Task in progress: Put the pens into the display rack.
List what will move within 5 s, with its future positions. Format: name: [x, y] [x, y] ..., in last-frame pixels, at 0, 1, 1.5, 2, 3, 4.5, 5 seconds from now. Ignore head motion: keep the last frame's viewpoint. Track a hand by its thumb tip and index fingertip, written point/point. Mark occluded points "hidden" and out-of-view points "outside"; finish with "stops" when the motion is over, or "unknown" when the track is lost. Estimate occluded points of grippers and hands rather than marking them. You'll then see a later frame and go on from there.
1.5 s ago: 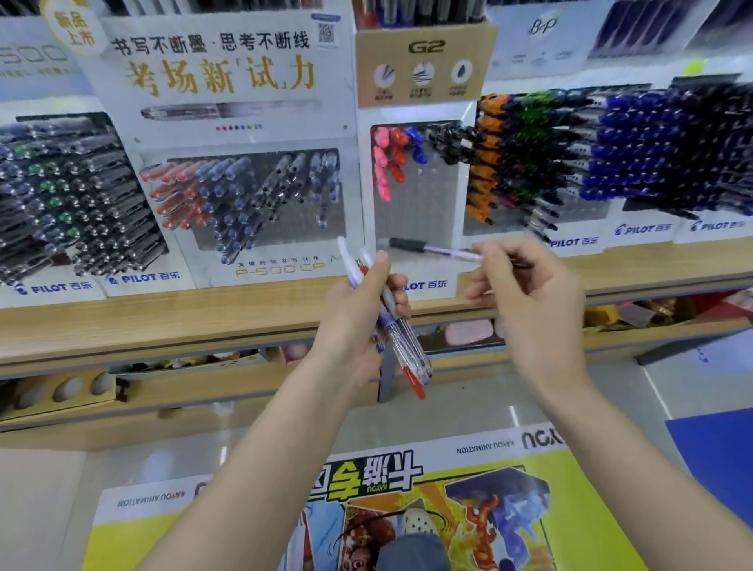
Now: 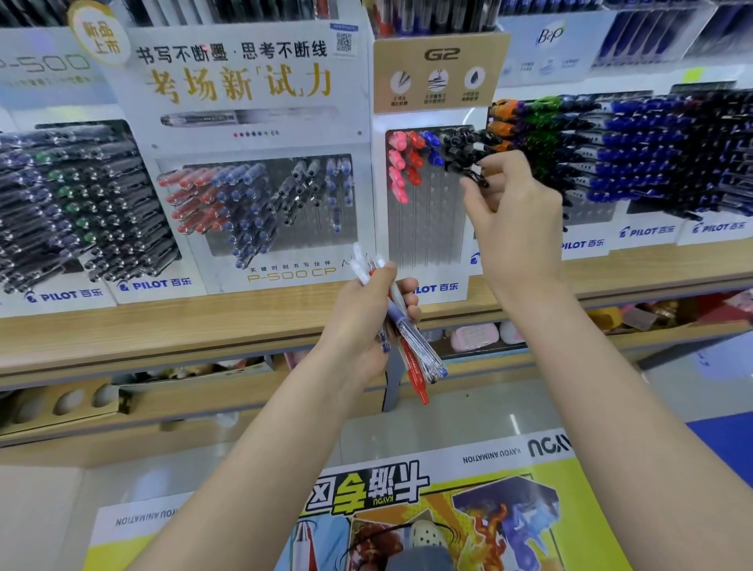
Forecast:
white pen with black cap: [400, 306] [397, 302] [348, 312] [384, 271] [352, 221] [324, 212] [319, 212]
white pen with blue cap: [398, 318] [397, 318] [334, 323] [288, 360] [278, 342] [269, 332] [266, 328]
red gel pen: [406, 351] [404, 342] [355, 351] [293, 392] [285, 381] [278, 368] [276, 367]
white pen with blue cap: [372, 300] [368, 301] [304, 303] [274, 322] [263, 317] [254, 312] [251, 309]
left hand: [398, 264]/[409, 282] [390, 263]/[408, 270] [328, 268]/[350, 272] [304, 290]/[293, 315] [288, 299]/[282, 314] [276, 289]/[271, 306] [272, 283]/[265, 304]
right hand: [469, 172]/[482, 161] [457, 198]/[474, 183] [351, 321]/[346, 327] [385, 274]/[385, 272] [337, 211]/[350, 213] [321, 211]/[333, 204] [319, 218]/[322, 210]

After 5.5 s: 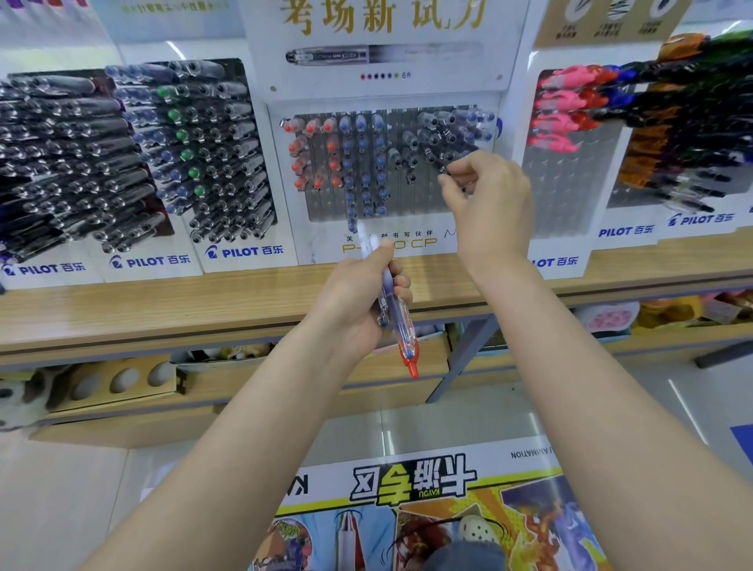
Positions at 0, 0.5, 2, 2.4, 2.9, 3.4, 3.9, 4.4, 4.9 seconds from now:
white pen with blue cap: [392, 297] [397, 293] [498, 185] [481, 178] [475, 180] [462, 168] [469, 176] hidden hidden
red gel pen: [402, 336] [427, 324] [448, 343] [441, 343] [428, 340] [417, 324] [425, 313] [489, 264] [713, 182]
white pen with blue cap: [375, 273] [367, 277] [413, 286] [408, 287] [397, 287] [388, 280] [387, 279] [422, 254] [493, 237]
left hand: [394, 240]/[396, 262] [376, 242]/[394, 258] [425, 262]/[433, 272] [420, 262]/[430, 273] [409, 259]/[420, 269] [393, 250]/[409, 260] [394, 243]/[410, 243] [431, 224]/[457, 223] [501, 254]/[507, 261]
right hand: [449, 169]/[450, 169] [402, 244]/[413, 282] [502, 189]/[487, 182] [475, 172]/[482, 195] [466, 175]/[468, 163] [459, 159]/[462, 167] [454, 223]/[455, 230] [493, 294]/[489, 293] [696, 201]/[689, 175]

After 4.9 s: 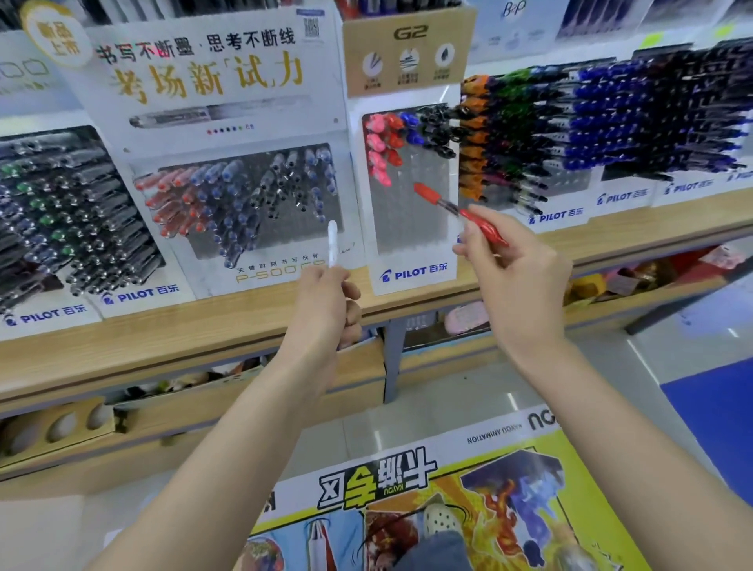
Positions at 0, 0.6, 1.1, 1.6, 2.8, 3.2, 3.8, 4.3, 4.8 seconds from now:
red gel pen: [459, 213] [439, 180] [425, 192] [412, 195] [401, 176] stops
white pen with blue cap: [334, 265] [366, 261] [366, 261] [355, 259] [323, 268] [334, 268] [305, 273] [377, 225] [348, 221]
left hand: [343, 278]/[349, 284] [371, 272]/[379, 273] [369, 268]/[380, 272] [358, 270]/[368, 270] [331, 257]/[343, 255] [329, 254]/[349, 250] [301, 264]/[317, 262] [289, 217]/[302, 207] [301, 200]/[309, 178]
right hand: [472, 223]/[468, 201] [451, 191]/[447, 171] [433, 202]/[429, 188] [411, 195]/[406, 183] [402, 176]/[402, 177] [399, 175]/[402, 169] [311, 286]/[314, 276] [390, 229]/[384, 216] [349, 229]/[348, 208]

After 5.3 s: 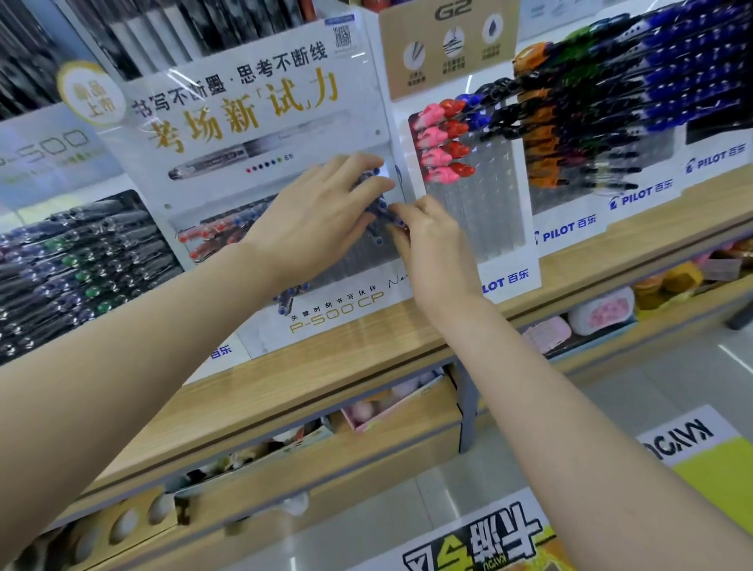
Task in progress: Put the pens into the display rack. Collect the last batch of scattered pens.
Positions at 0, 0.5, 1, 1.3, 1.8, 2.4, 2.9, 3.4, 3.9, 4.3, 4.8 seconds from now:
left hand: [363, 214]/[375, 182] [362, 210]/[351, 168] [354, 211]/[348, 173] [348, 223]/[348, 181] [330, 437]/[329, 445] unknown
right hand: [394, 220]/[388, 208] [393, 227]/[393, 216] [388, 227]/[395, 223] [393, 229]/[399, 210] [416, 319]/[428, 316] outside unknown

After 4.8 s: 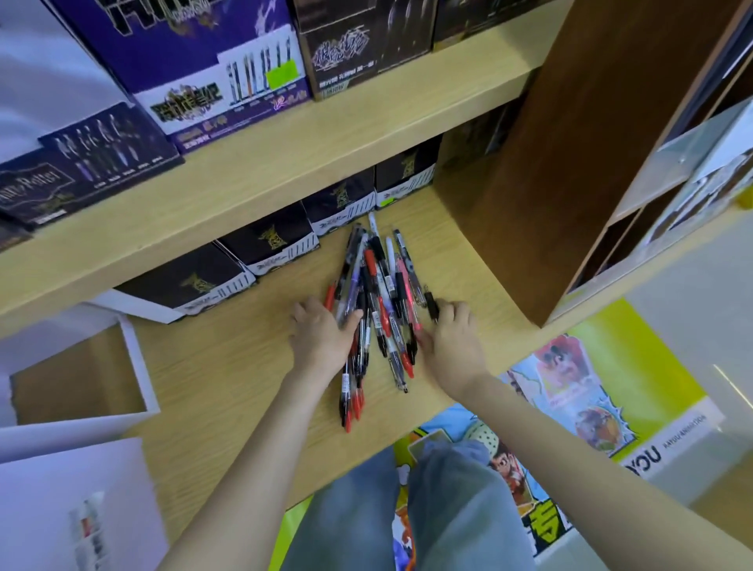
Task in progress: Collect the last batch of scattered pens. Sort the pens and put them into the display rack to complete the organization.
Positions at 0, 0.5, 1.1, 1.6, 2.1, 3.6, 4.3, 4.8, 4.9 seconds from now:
pile of assorted pens: [374, 308] [373, 315] [371, 293] [371, 293] [371, 293] hidden hidden hidden hidden
black gel pen: [431, 308] [416, 305] [425, 337] [438, 312] [574, 440] outside outside hidden hidden
pink gel pen: [407, 292] [411, 285] [414, 294] [427, 303] [582, 392] outside outside outside outside
bunch of black and white pens: hidden hidden [335, 358] [394, 359] [529, 439] outside outside outside outside
left hand: [358, 308]/[312, 300] [357, 319]/[335, 311] [333, 317]/[328, 320] [433, 301]/[428, 317] [581, 402]/[580, 416] outside outside outside outside
right hand: [420, 321]/[440, 297] [392, 310]/[413, 308] [410, 314]/[414, 319] [433, 335]/[430, 342] [565, 437]/[563, 436] outside outside unknown

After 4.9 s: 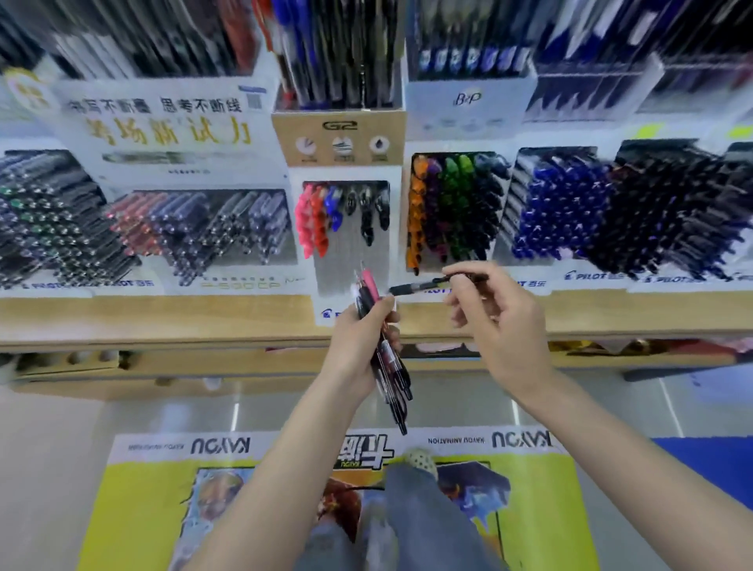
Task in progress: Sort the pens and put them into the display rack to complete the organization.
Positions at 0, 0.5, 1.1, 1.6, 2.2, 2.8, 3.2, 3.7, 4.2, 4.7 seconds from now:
black gel pen: [433, 284] [431, 272] [402, 266] [391, 234] [382, 241] [381, 236] stops
pink gel pen: [380, 316] [339, 320] [312, 326] [313, 324] [317, 330] [321, 323] [322, 316] [307, 319] [305, 317] [335, 285]
bunch of black and white pens: [386, 360] [334, 360] [307, 361] [309, 356] [312, 365] [314, 359] [315, 351] [311, 346] [296, 373] [272, 380]
left hand: [391, 297]/[391, 310] [353, 298]/[349, 314] [324, 301]/[324, 315] [325, 296]/[327, 310] [329, 302]/[329, 317] [333, 297]/[332, 313] [334, 288]/[333, 303] [312, 297]/[319, 309] [301, 310]/[314, 319] [284, 315]/[286, 330]
right hand: [456, 276]/[444, 270] [446, 284]/[442, 264] [410, 284]/[415, 259] [383, 240]/[390, 226] [374, 247]/[390, 247] [383, 244]/[387, 239] [385, 240]/[389, 234] [323, 324]/[326, 347] [329, 337]/[330, 345] [354, 303]/[353, 283]

